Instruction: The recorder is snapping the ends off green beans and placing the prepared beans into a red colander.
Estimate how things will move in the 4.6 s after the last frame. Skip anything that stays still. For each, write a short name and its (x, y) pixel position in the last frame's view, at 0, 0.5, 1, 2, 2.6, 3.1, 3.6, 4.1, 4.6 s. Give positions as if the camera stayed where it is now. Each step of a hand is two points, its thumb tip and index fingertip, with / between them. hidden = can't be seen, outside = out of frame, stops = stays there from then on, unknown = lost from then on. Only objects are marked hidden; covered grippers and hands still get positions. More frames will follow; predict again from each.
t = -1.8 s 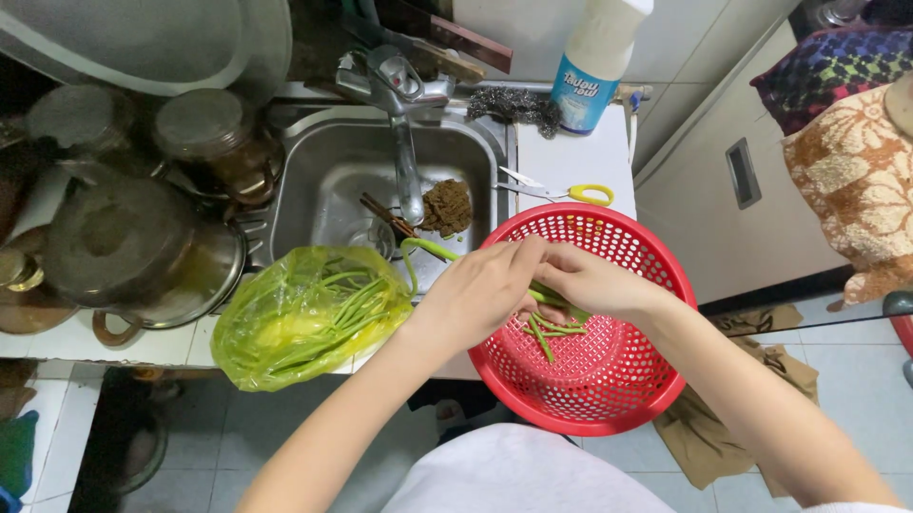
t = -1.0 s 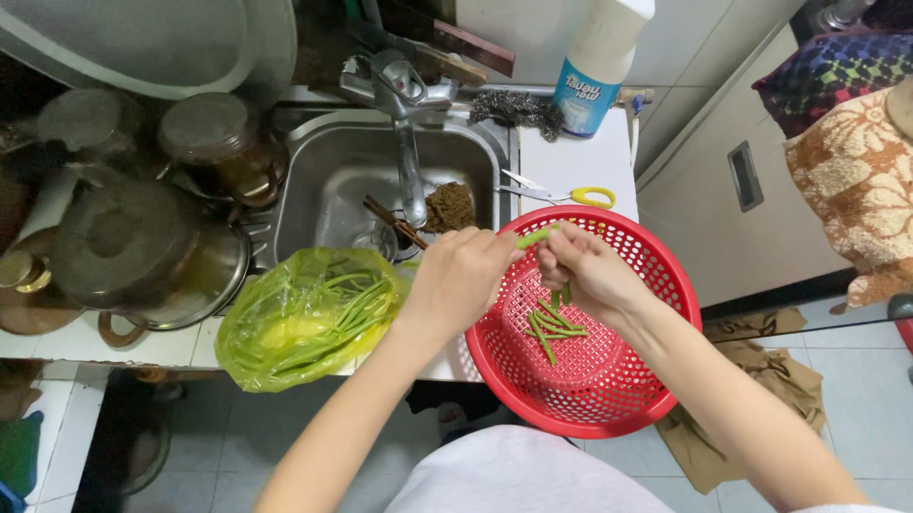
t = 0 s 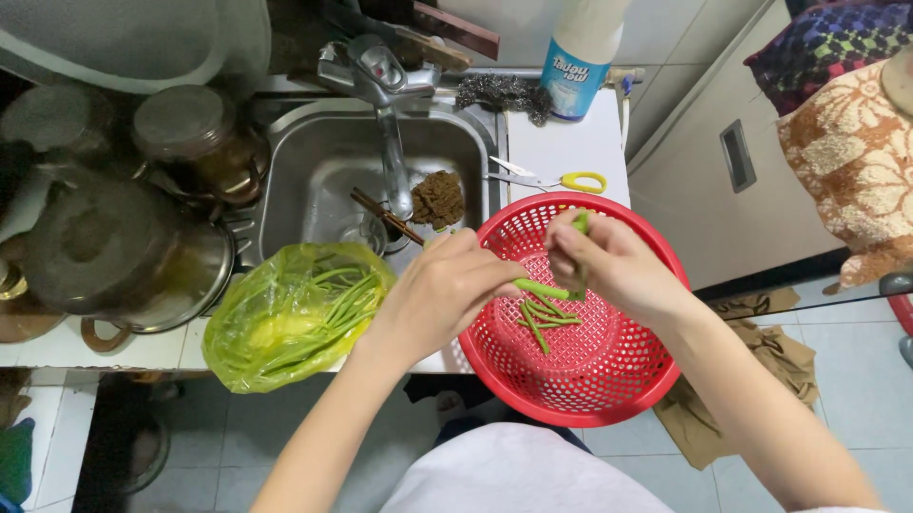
long green bean: (514, 282) (491, 281) (496, 261) (501, 270) (489, 274) (488, 282) (506, 247) (447, 270) (438, 266)
left hand: (514, 298)/(523, 275) (529, 304)/(498, 250) (498, 272)/(500, 259) (505, 282)/(515, 253) (527, 303)/(522, 287) (524, 311)/(491, 280) (508, 258)/(509, 248) (516, 303)/(526, 276) (533, 305)/(528, 254)
right hand: (569, 223)/(563, 239) (527, 275)/(530, 299) (531, 277)/(531, 290) (588, 259)/(615, 248) (544, 249)/(524, 271) (553, 242)/(531, 299) (559, 239)/(555, 255) (622, 216)/(593, 227) (530, 272)/(524, 301)

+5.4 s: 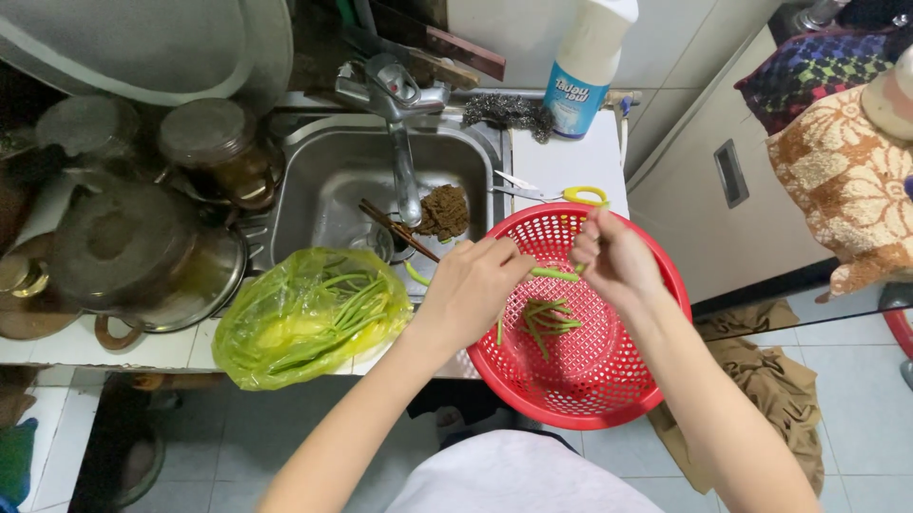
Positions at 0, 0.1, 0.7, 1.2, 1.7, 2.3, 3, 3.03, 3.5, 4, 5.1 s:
long green bean: (485, 278) (492, 273) (523, 270) (523, 241) (523, 273) (510, 323) (511, 333) (511, 334) (498, 340) (519, 320) hidden
left hand: (509, 282)/(527, 267) (519, 294)/(536, 285) (546, 269)/(526, 194) (515, 239)/(517, 234) (528, 260)/(537, 259) (538, 292)/(539, 309) (514, 295)/(528, 290) (511, 294)/(526, 290) (492, 296)/(499, 293) (526, 298)/(525, 287) (367, 334)/(360, 324)
right hand: (589, 216)/(585, 226) (622, 200)/(615, 212) (543, 270)/(539, 291) (548, 253)/(545, 272) (581, 221)/(572, 221) (566, 291)/(551, 274) (583, 237)/(574, 258) (576, 235)/(568, 256) (482, 186)/(480, 180) (524, 209)/(504, 202) (530, 310)/(529, 285)

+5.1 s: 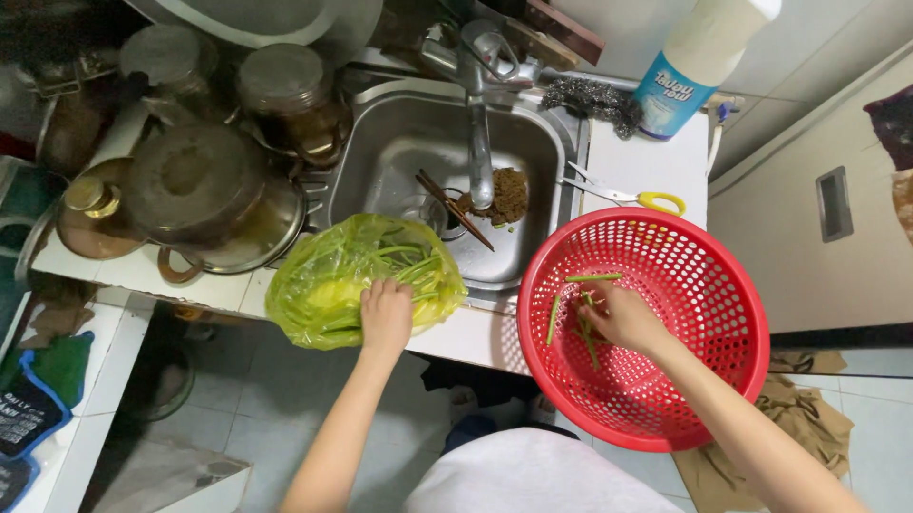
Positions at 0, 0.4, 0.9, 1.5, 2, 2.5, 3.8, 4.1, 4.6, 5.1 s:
yellow-handled scissors: (625, 197) (622, 192) (621, 197) (650, 187) (559, 244) (537, 249) (642, 175) (632, 201) (619, 196) (619, 196)
long green bean: hidden hidden hidden (433, 238) (437, 233) (434, 244) (447, 234) (452, 235) (470, 268) (476, 286)
left hand: (412, 306)/(405, 294) (432, 304)/(421, 286) (434, 266)/(425, 264) (454, 242)/(459, 227) (479, 222)/(490, 225) (484, 236)/(496, 236) (487, 223)/(484, 220) (505, 229)/(501, 222) (553, 267)/(562, 256) (529, 293)/(499, 273)
right hand: (583, 309)/(584, 283) (652, 186)/(659, 186) (650, 222)/(653, 210) (674, 212)/(685, 201) (570, 297)/(601, 269) (545, 298)/(575, 278) (661, 197)/(680, 185) (657, 221)/(665, 207) (612, 177)/(594, 208) (556, 224)/(526, 297)

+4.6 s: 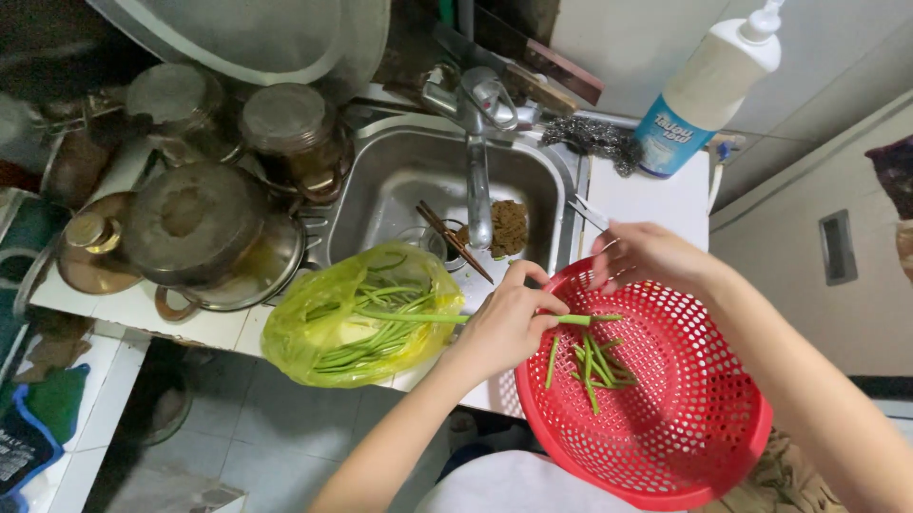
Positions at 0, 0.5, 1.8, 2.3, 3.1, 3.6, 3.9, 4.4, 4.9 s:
long green bean: (468, 319) (474, 336) (527, 286) (526, 294) (543, 312) (546, 312) (522, 300) (521, 324) (550, 330)
left hand: (552, 321)/(562, 310) (528, 345)/(498, 322) (536, 300)/(539, 284) (550, 310)/(556, 299) (570, 330)/(570, 307) (565, 323)/(555, 312) (567, 313)/(576, 293) (591, 376)/(594, 330) (564, 342)/(556, 325)
right hand: (614, 222)/(595, 252) (555, 275)/(525, 345) (609, 260)/(605, 279) (644, 246)/(639, 259) (585, 334)/(576, 352) (592, 334)/(591, 356) (595, 289)/(593, 305) (589, 319)/(573, 333) (585, 339)/(573, 355)

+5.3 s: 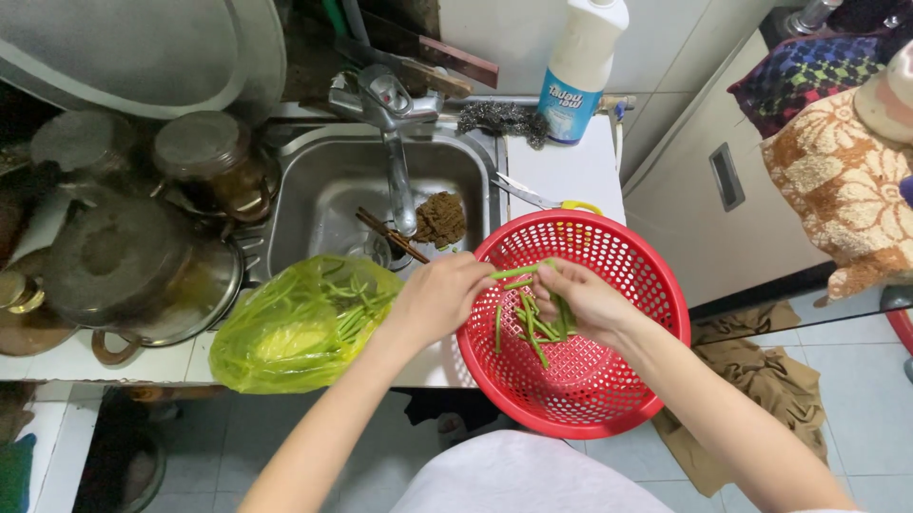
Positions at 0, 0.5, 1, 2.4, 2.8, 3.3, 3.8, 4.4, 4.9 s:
long green bean: (488, 276) (467, 285) (489, 289) (466, 300) (446, 266) (444, 261) (488, 263) (508, 243) (509, 240)
left hand: (489, 283)/(491, 275) (545, 322)/(544, 281) (503, 304)/(488, 290) (555, 317)/(526, 261) (510, 299)/(502, 290) (523, 281)/(512, 274) (550, 335)/(544, 299) (515, 265)/(514, 251) (516, 255)/(520, 257)
right hand: (539, 268)/(541, 285) (545, 280)/(527, 291) (554, 301)/(540, 319) (535, 280)/(535, 301) (545, 315)/(548, 330) (571, 243)/(574, 260) (537, 297)/(529, 306) (538, 286)/(532, 299) (542, 285)/(541, 303)

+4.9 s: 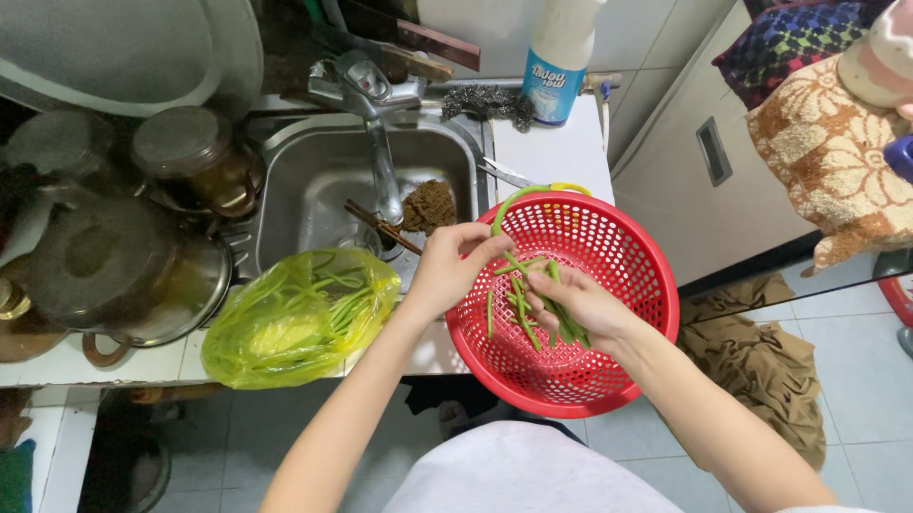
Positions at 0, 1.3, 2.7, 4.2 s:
long green bean: (498, 228) (529, 278) (537, 272) hidden
left hand: (505, 243)/(509, 244) (477, 231)/(504, 262) (437, 239)/(444, 240) (372, 329)/(367, 313)
right hand: (533, 273)/(532, 290) (531, 259)/(523, 274) (564, 234)/(527, 236) (515, 252)/(499, 253)

